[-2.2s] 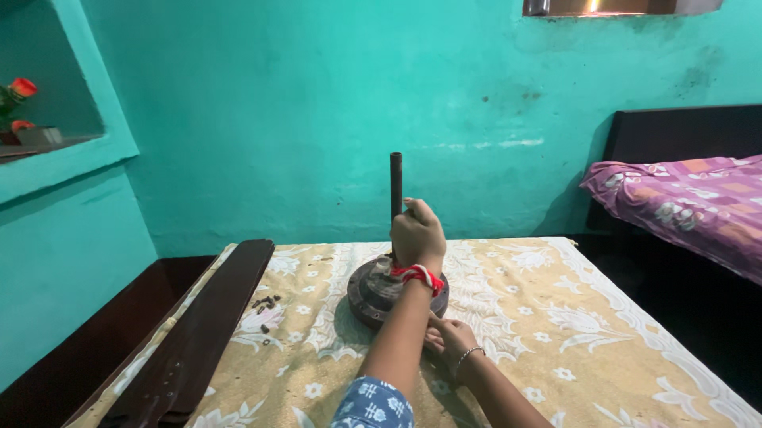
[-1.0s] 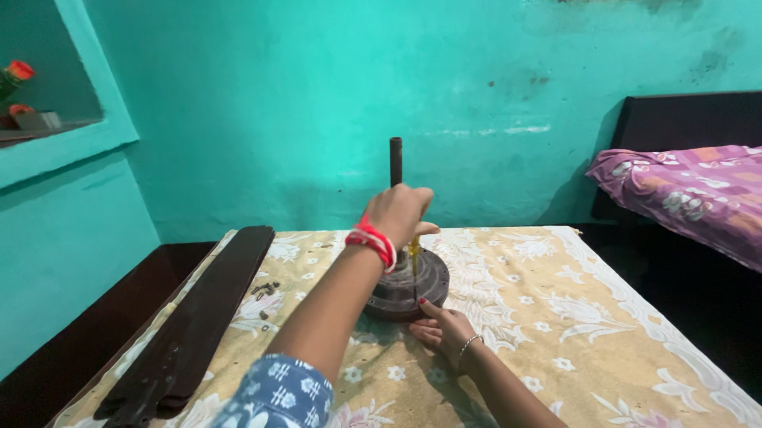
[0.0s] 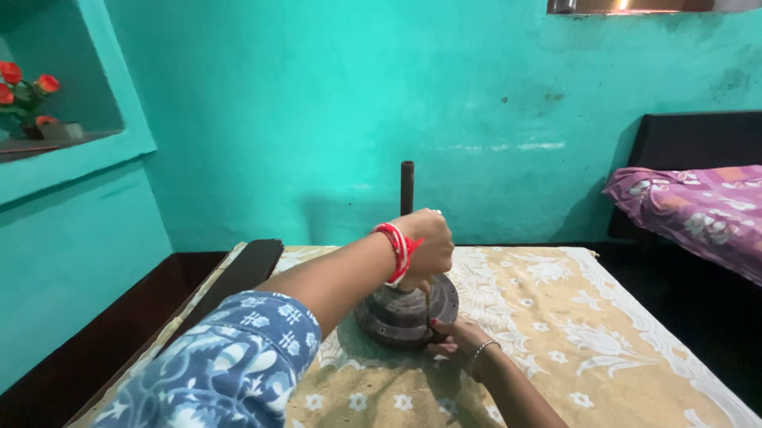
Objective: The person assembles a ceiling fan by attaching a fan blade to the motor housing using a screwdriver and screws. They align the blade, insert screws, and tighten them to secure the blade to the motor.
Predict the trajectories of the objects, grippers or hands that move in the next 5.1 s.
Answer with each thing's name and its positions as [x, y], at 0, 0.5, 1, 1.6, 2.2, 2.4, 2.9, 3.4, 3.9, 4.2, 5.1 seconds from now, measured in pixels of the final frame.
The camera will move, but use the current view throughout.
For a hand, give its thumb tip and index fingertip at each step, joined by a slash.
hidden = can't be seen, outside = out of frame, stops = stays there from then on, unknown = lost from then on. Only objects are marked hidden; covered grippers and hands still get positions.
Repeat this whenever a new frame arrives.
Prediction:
yellow-handled screwdriver: [426, 285] [416, 289] [418, 281] [418, 291] [422, 286] [418, 279] [409, 266] [420, 270] [426, 236] stops
left hand: [418, 293]/[411, 265] [415, 266]/[409, 263] [414, 272]/[407, 266] [403, 273]/[397, 271] [419, 269]/[414, 268] [421, 260]/[418, 258] [417, 241]/[418, 239] [430, 225]/[434, 209] [444, 231]/[436, 203] [440, 226]/[442, 194] [444, 226]/[439, 204]
right hand: [437, 322]/[434, 329] [436, 320]/[434, 327] [438, 317]/[442, 326] [430, 310]/[431, 316] [432, 308]/[431, 316] [430, 305]/[431, 313] [432, 310]/[438, 320] [430, 323]/[430, 315] [425, 324]/[431, 317] stops

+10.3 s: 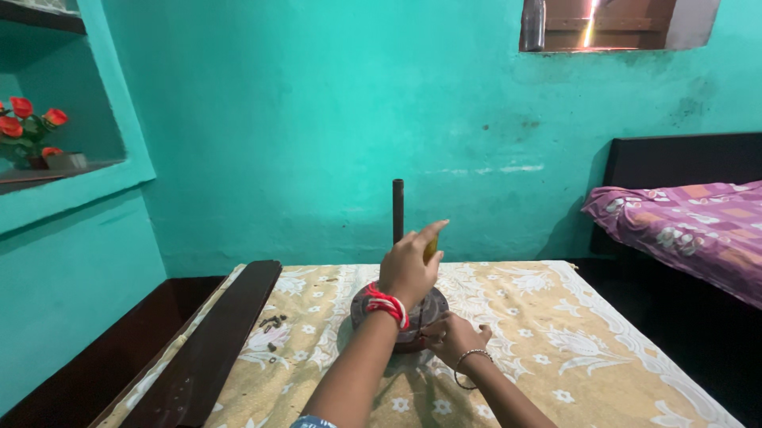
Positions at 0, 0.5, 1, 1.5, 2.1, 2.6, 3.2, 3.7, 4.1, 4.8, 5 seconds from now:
yellow-handled screwdriver: [429, 254] [427, 256] [428, 260] [418, 252] [411, 250] [416, 253] [416, 254] [418, 256] [428, 253] stops
left hand: [438, 256]/[443, 222] [437, 256]/[435, 227] [438, 254]/[436, 220] [420, 253]/[419, 215] [415, 245]/[414, 208] [420, 250]/[421, 213] [420, 250]/[420, 214] [425, 252]/[425, 214] [435, 253]/[437, 213] [434, 255]/[430, 221] [438, 258]/[432, 221]

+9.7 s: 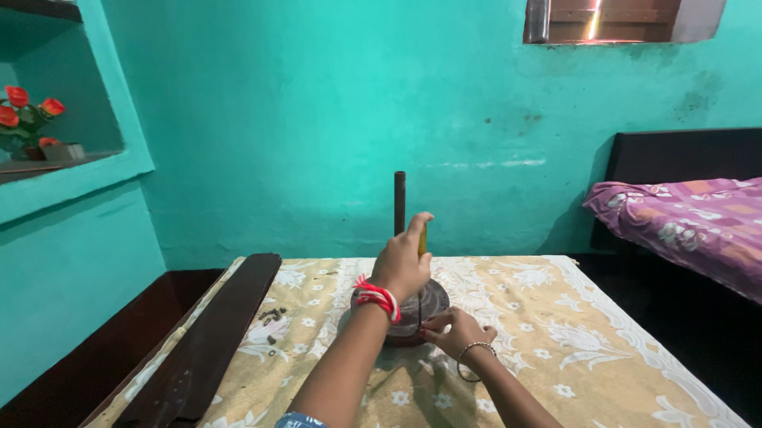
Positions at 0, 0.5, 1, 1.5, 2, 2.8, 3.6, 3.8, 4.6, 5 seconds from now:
yellow-handled screwdriver: [423, 250] [425, 252] [427, 248] [430, 249] [419, 254] [421, 249] [424, 254] [420, 306] [417, 248] [419, 306]
left hand: [430, 255]/[429, 215] [432, 256]/[427, 216] [430, 257]/[425, 213] [435, 256]/[436, 213] [429, 251]/[420, 213] [431, 252]/[427, 212] [434, 257]/[425, 215] [433, 256]/[428, 211] [425, 250]/[414, 211] [426, 251]/[420, 213]

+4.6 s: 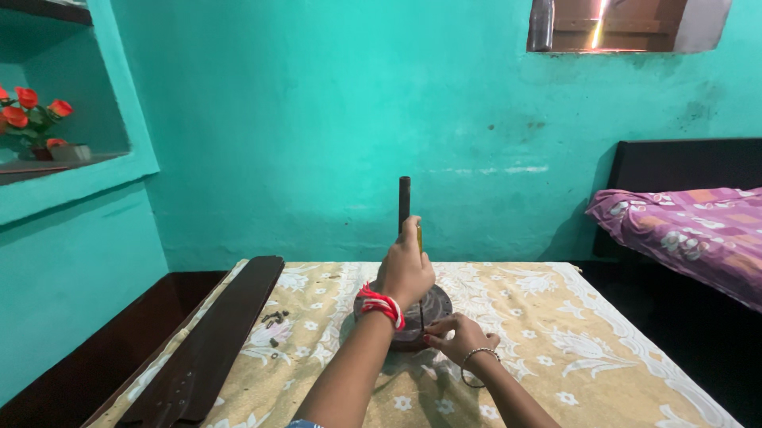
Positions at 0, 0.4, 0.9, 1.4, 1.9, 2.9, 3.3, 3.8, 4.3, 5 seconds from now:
yellow-handled screwdriver: [420, 252] [421, 310] [414, 256] [420, 312] [421, 296] [437, 244] [427, 248] stops
left hand: [428, 253]/[417, 215] [429, 255]/[423, 217] [423, 260]/[413, 214] [428, 261]/[429, 223] [429, 241]/[426, 213] [445, 237]/[444, 217] [432, 235]/[430, 219] stops

